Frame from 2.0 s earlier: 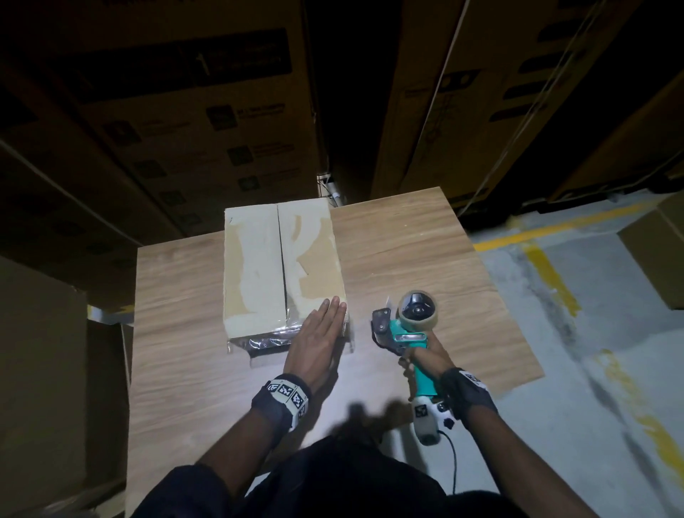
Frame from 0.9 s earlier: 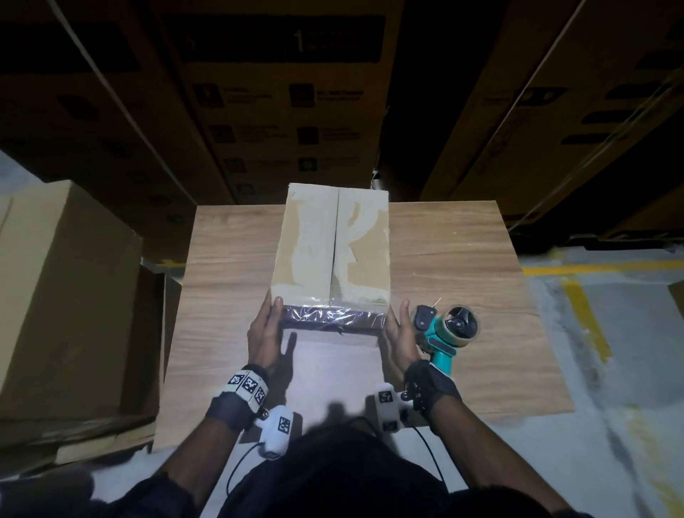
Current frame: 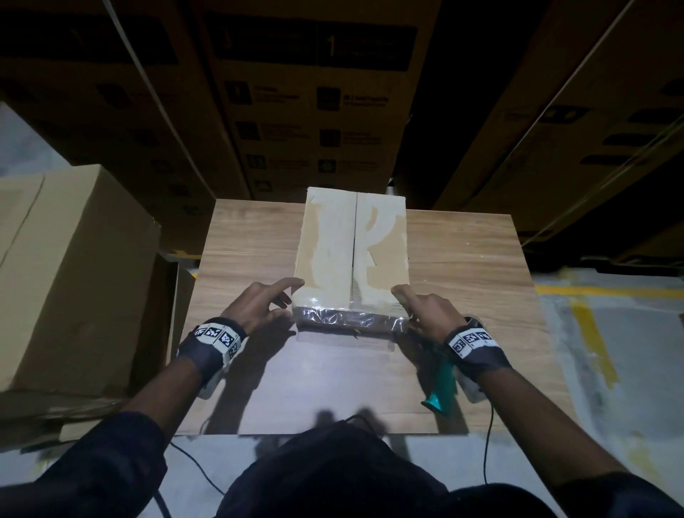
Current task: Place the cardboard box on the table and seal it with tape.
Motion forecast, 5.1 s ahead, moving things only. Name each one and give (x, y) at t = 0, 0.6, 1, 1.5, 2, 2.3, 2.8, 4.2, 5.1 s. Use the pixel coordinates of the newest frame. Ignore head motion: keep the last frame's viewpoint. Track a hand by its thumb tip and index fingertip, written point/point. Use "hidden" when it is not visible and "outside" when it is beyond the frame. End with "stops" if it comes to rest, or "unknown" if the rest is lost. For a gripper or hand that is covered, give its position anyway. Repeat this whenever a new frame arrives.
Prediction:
left hand: (287, 317)/(300, 284) (306, 319)/(290, 298) (304, 313)/(300, 291) (291, 323)/(300, 292) (351, 310)/(342, 314) (351, 320)/(341, 315) (353, 315)/(347, 311) (312, 305)/(317, 293) (309, 300)/(291, 288)
right hand: (409, 324)/(397, 292) (404, 324)/(399, 293) (396, 320)/(398, 293) (404, 335)/(402, 298) (358, 311)/(362, 310) (355, 316)/(363, 314) (349, 314)/(359, 305) (393, 318)/(405, 304) (369, 303)/(396, 270)

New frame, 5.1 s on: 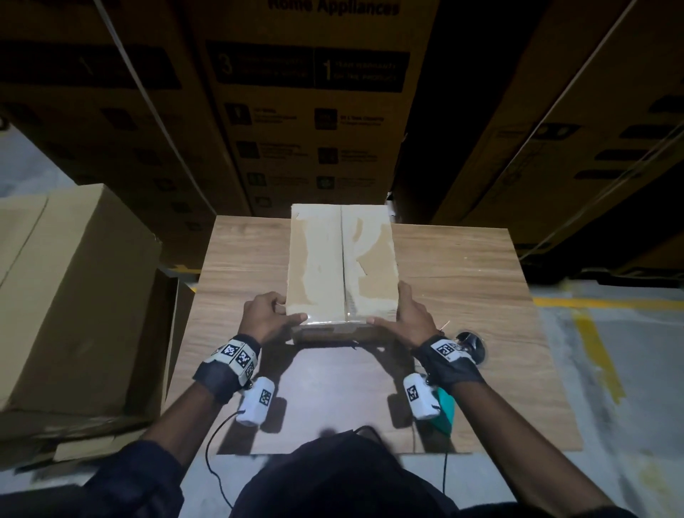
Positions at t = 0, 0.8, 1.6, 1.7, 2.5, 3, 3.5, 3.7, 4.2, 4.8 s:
small pale cardboard box: (343, 270) (329, 285) (328, 280) (330, 283) (344, 277) (349, 275) (368, 279) stops
teal tape dispenser with tape roll: (454, 360) (454, 360) (454, 360) (454, 360) (454, 360) (451, 368) (451, 366) (467, 355) (467, 301) (383, 302)
left hand: (306, 317)/(289, 305) (302, 304)/(291, 292) (327, 358)/(313, 326) (306, 350)/(304, 310) (318, 334)/(320, 316) (300, 345)/(316, 327) (330, 349)/(349, 326) (345, 352)/(362, 333) (359, 296)/(363, 291) (318, 279)/(352, 314)
right hand: (366, 320)/(393, 286) (355, 325)/(364, 283) (404, 294)/(392, 262) (392, 304)/(382, 275) (406, 294)/(404, 279) (452, 358)/(485, 367) (438, 385)/(450, 380) (468, 368)/(470, 359) (474, 331)/(479, 311) (412, 342)/(402, 316)

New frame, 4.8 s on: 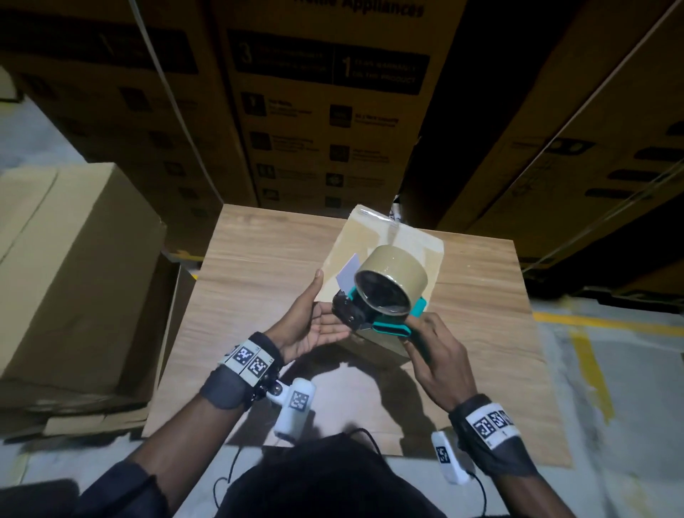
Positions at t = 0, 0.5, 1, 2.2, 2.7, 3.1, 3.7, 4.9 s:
teal tape dispenser with tape roll: (385, 302) (375, 312) (359, 322) (350, 308) (383, 323) (379, 329) stops
left hand: (322, 274)/(352, 312) (326, 325)/(334, 332) (308, 322)/(312, 327) (306, 323)/(311, 321) (287, 298)/(281, 304) (288, 299)/(282, 307) (294, 308)/(287, 318) (305, 342)/(299, 300)
right hand: (410, 344)/(403, 318) (402, 352)/(395, 331) (388, 358)/(382, 338) (380, 347)/(370, 327) (413, 358)/(405, 341) (410, 364)/(402, 346) (405, 365)/(398, 345) (404, 367)/(397, 347)

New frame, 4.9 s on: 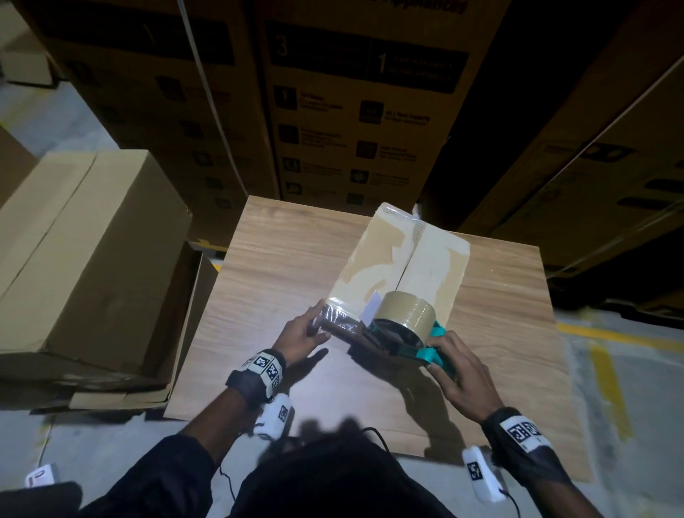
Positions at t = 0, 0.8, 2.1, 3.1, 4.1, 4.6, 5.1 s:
teal tape dispenser with tape roll: (404, 331) (402, 335) (445, 356) (476, 381) (515, 399) (472, 391) (459, 388)
left hand: (326, 336)/(322, 295) (339, 345)/(360, 327) (377, 363)/(395, 334) (386, 358)/(402, 337) (417, 372)/(430, 352) (411, 371)/(427, 351) (412, 374)/(426, 351)
right hand: (427, 367)/(422, 347) (431, 371)/(424, 351) (475, 397)/(469, 374) (505, 425)/(498, 400) (548, 448)/(543, 423) (493, 433)/(489, 408) (469, 425)/(469, 378)

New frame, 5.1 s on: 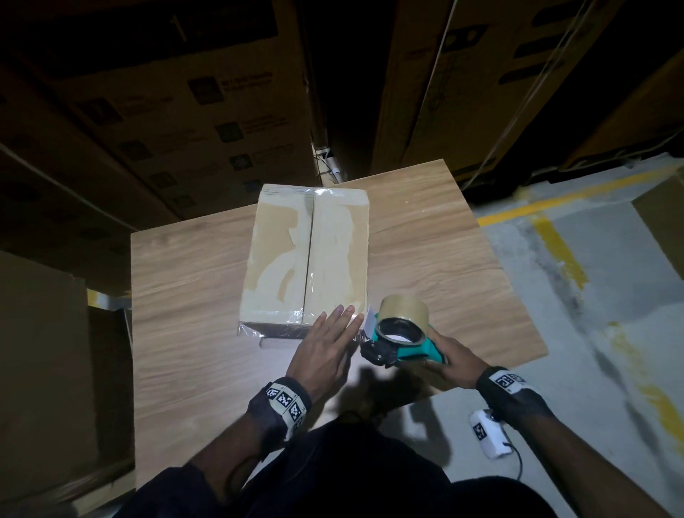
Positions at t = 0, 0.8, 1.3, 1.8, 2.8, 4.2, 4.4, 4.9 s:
teal tape dispenser with tape roll: (401, 336) (448, 320) (430, 312) stops
left hand: (350, 347)/(357, 318) (373, 336)/(374, 292) (295, 306)/(279, 278) (263, 316)/(261, 303) (260, 328)/(267, 298) (298, 325)/(305, 311) (314, 312)/(319, 308) (315, 317)/(309, 318)
right hand: (421, 366)/(408, 322) (440, 347)/(445, 330) (421, 308)/(433, 298) (395, 277)/(391, 279) (392, 312)/(359, 278) (343, 316)/(340, 306) (323, 306)/(325, 304) (322, 312)/(331, 310)

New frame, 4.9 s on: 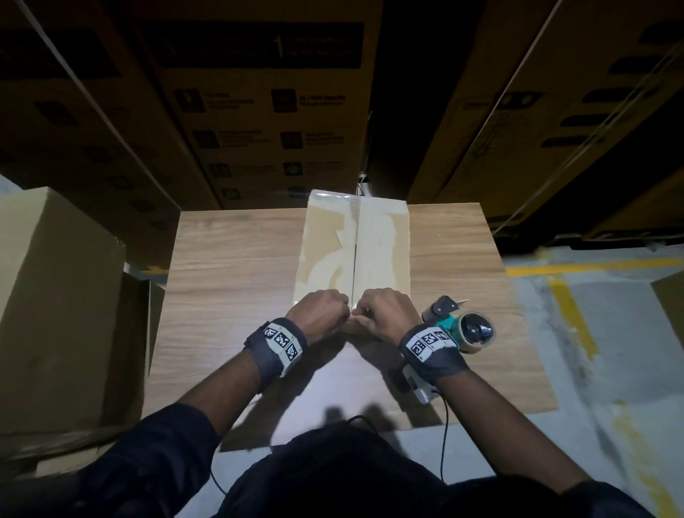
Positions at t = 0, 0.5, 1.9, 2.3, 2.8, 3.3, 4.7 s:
small pale cardboard box: (354, 260) (354, 260) (354, 260) (355, 262) (355, 260) (397, 236) outside
left hand: (345, 320)/(338, 320) (346, 320)/(340, 312) (310, 326)/(299, 310) (313, 259)/(296, 270) (310, 261)/(302, 271) (340, 240)/(340, 253) outside
right hand: (353, 316)/(360, 317) (348, 320)/(358, 311) (392, 333)/(408, 324) (397, 270)/(416, 277) (384, 277)/(408, 288) (427, 269)/(450, 275) outside

